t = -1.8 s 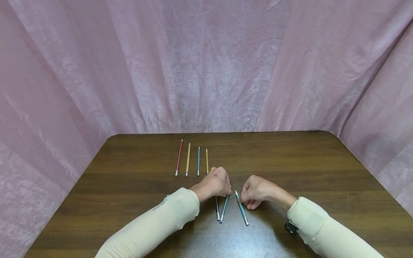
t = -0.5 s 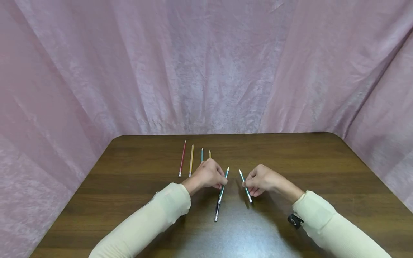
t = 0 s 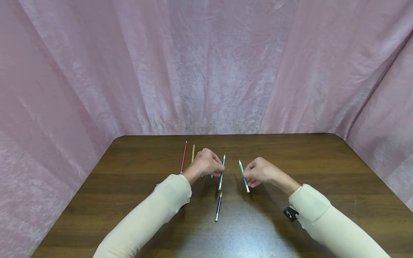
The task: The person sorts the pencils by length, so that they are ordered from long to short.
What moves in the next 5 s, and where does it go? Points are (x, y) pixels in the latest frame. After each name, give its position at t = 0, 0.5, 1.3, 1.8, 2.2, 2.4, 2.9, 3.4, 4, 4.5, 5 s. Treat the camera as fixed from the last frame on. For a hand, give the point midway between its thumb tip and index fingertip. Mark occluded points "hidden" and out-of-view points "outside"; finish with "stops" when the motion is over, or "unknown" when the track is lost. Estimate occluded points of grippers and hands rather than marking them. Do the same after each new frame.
teal pencil: (222, 173) (221, 166) (222, 161) (224, 164) stops
shorter teal pencil: (244, 176) (241, 170) (238, 161) (239, 160) (240, 161) (241, 162) (238, 163) (236, 163) (234, 164) stops
left hand: (220, 169) (219, 163) stops
right hand: (242, 177) (239, 171) (236, 162) (236, 161) (238, 162) (238, 163) (236, 164) (234, 163) (231, 165) stops

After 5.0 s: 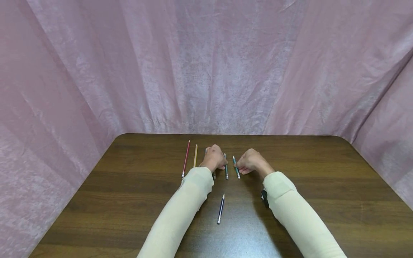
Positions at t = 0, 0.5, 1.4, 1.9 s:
left hand: (222, 162) (223, 162) (223, 162) (213, 169)
right hand: (234, 167) (234, 166) (235, 175) (228, 191)

